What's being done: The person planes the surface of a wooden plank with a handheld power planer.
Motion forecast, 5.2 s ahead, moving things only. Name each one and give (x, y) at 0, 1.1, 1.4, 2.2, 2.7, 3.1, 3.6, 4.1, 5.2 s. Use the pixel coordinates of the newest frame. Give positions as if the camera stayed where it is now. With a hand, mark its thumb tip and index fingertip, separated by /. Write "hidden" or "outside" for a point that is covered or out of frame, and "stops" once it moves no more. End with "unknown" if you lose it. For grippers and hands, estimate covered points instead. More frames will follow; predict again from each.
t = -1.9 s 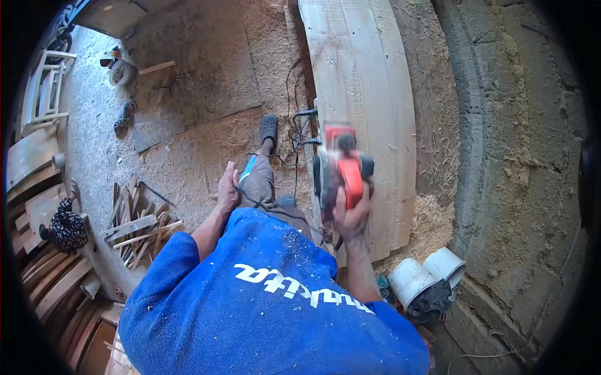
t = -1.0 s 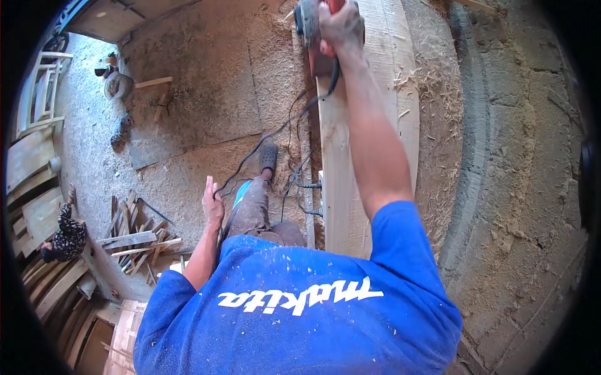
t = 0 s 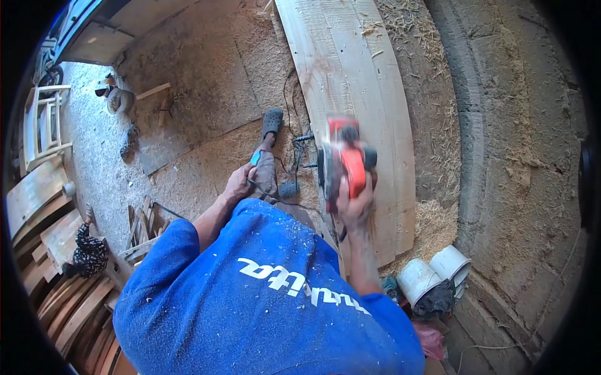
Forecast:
red and grey power planer: (346, 164) (353, 190) (355, 156) outside (369, 164) (372, 52) (358, 7) (372, 127) (385, 113)
black power cord: (286, 203) (304, 168) (319, 156) (325, 110) (323, 158) (329, 149) (341, 121) (330, 156) (326, 160)
left hand: (256, 169)/(256, 168) (288, 84)/(275, 66) (303, 55)/(289, 40) (291, 32)/(281, 22) (315, 51)/(310, 37) (313, 48)/(309, 35) stops
right hand: (345, 178)/(354, 170) (349, 213)/(360, 206) (352, 174)/(362, 169) outside (365, 188)/(378, 179) (372, 52)/(388, 48) outside (371, 147)/(379, 139) (385, 121)/(394, 111)

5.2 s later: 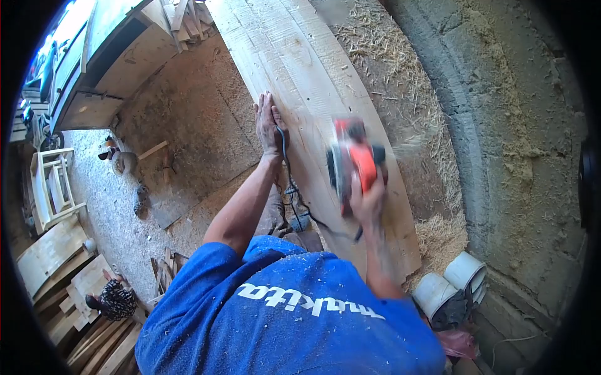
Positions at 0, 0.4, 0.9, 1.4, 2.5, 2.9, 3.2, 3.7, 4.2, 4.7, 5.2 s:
red and grey power planer: (355, 164) (360, 157) (320, 21) (364, 124) (322, 15) (338, 74) (355, 184) (312, 50) (315, 60) (364, 182) (325, 38)
black power cord: (311, 215) (314, 214) (326, 159) (323, 204) (341, 145) (330, 178) (319, 207) (319, 197) (320, 186) (318, 207) (322, 174)
left hand: (273, 106)/(269, 94) (276, 108)/(271, 94) (276, 104)/(271, 90) (289, 108)/(281, 93) (292, 105)/(287, 93) unknown
right hand: (355, 174)/(365, 158) (360, 168)/(370, 157) (316, 8)/(322, 7) (368, 126)/(376, 112) outside (338, 70)/(339, 63) (352, 202)/(361, 190) (306, 40)/(311, 34) (313, 54)/(321, 46) (361, 200)/(373, 181) (322, 24)/(322, 18)

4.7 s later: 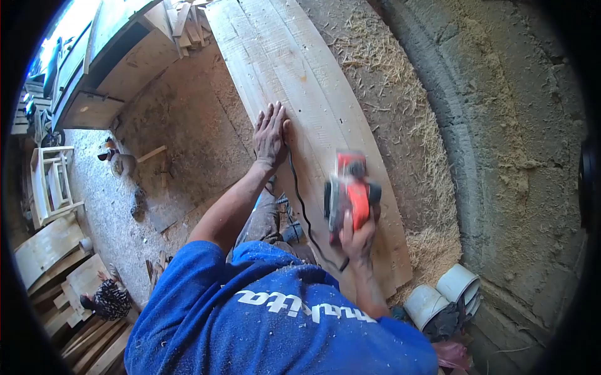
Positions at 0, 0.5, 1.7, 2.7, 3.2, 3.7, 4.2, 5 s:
red and grey power planer: (351, 195) (317, 51) (370, 243) (333, 134) (311, 203) (265, 47) (281, 138) (228, 17)
black power cord: (306, 218) (309, 186) (324, 260) (312, 248) (268, 252) (260, 165) (262, 212) (219, 78)
left hand: (287, 121)/(282, 106) (280, 116)/(278, 105) (320, 174)/(319, 152) (288, 166)/(284, 147) (242, 191)/(235, 175) (206, 197)/(202, 189) (225, 163)/(222, 160) (193, 171)/(193, 173)
right hand: (347, 213)/(360, 194) (315, 36)/(315, 30) (367, 259)/(374, 248) (335, 131)/(334, 120) (307, 220)/(316, 205) (256, 40)/(268, 28) (279, 155)/(292, 141) (226, 13)/(235, 8)

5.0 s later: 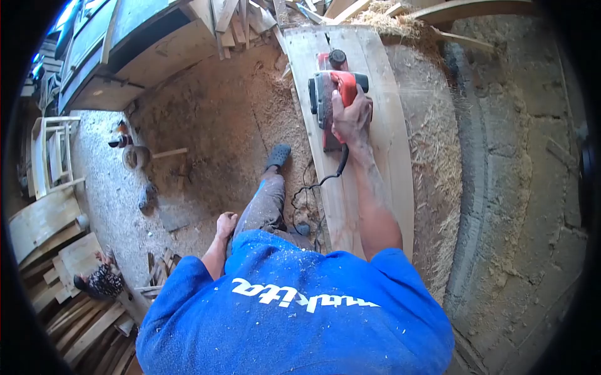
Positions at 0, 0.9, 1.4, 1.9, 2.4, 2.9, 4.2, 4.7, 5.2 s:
red and grey power planer: (336, 96) (335, 187) (319, 51) (326, 125) (313, 97) (301, 58) (302, 80) (332, 172) (307, 37)
black power cord: (316, 184) (299, 181) (302, 141) (296, 175) (289, 157) (287, 143) (288, 146) (291, 170) (297, 125)
left hand: (236, 214)/(234, 213) (231, 200)/(230, 200) (221, 162)/(218, 161) (222, 180)/(220, 179) (230, 170)/(228, 169) (216, 180)/(214, 181) (223, 177)/(221, 176) (238, 169)/(236, 168) (216, 179)/(214, 180)
right hand: (337, 92)/(346, 82) (331, 204)/(343, 193) (318, 41)/(327, 36) (326, 132)/(335, 118) (311, 100)/(320, 91) (299, 53)/(313, 44) (301, 81)/(311, 74) (328, 188)/(339, 180) (303, 22)/(314, 24)

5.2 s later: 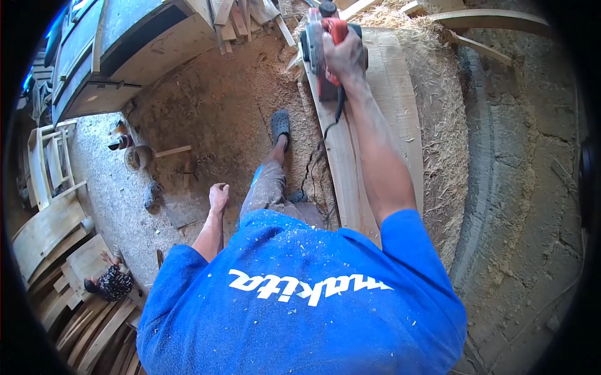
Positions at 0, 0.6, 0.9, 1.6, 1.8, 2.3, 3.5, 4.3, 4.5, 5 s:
red and grey power planer: (330, 49) (362, 228) (366, 189) (348, 73) (350, 166) (332, 125) (345, 134) (344, 157) (347, 208) (315, 72)
black power cord: (319, 145) (323, 189) (327, 190) (325, 160) (320, 206) (310, 189) (311, 177) (311, 186) (311, 185) (314, 170)
left hand: (228, 185)/(225, 185) (274, 128)/(271, 120) (313, 69)/(305, 61) (281, 85)/(280, 78) (246, 113)/(247, 107) (233, 186)/(233, 187) (231, 166)/(228, 165) (230, 171)/(227, 170) (236, 169)/(233, 167) (221, 178)/(219, 177)
right hand: (325, 32)/(336, 33) (357, 249)/(366, 243) (363, 208)/(370, 199) (349, 67)/(354, 53) (350, 184)/(359, 169) (330, 134)/(341, 123) (345, 142)/(354, 130) (344, 173)/(359, 157) (344, 232)/(354, 222) (311, 65)/(321, 55)

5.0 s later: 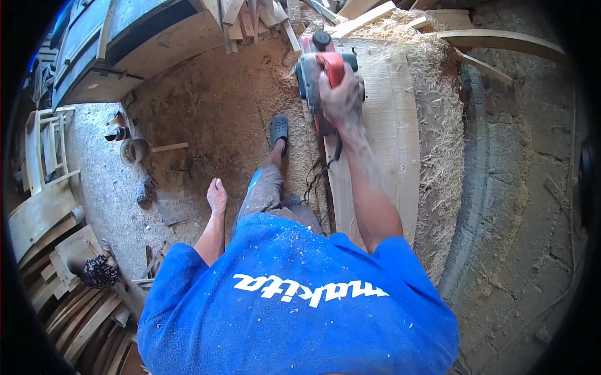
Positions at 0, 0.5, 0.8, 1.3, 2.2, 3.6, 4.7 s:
red and grey power planer: (325, 80) (342, 130) (357, 246) (368, 132) (349, 229) (359, 252) (387, 222)
black power cord: (316, 176) (315, 192) (321, 194) (345, 214) (323, 197) (332, 225) (347, 256)
left hand: (219, 178)/(216, 177) (228, 166)/(224, 163) (251, 161)/(246, 157) (233, 168)/(228, 164) (270, 117)/(267, 109) (341, 87)/(337, 67) (413, 208)/(412, 202)
right hand: (322, 73)/(332, 64) (342, 134)/(358, 117) (349, 267)/(360, 260) (367, 133)/(375, 122) (343, 253)/(354, 243) (351, 272)/(360, 267) (381, 235)/(390, 232)

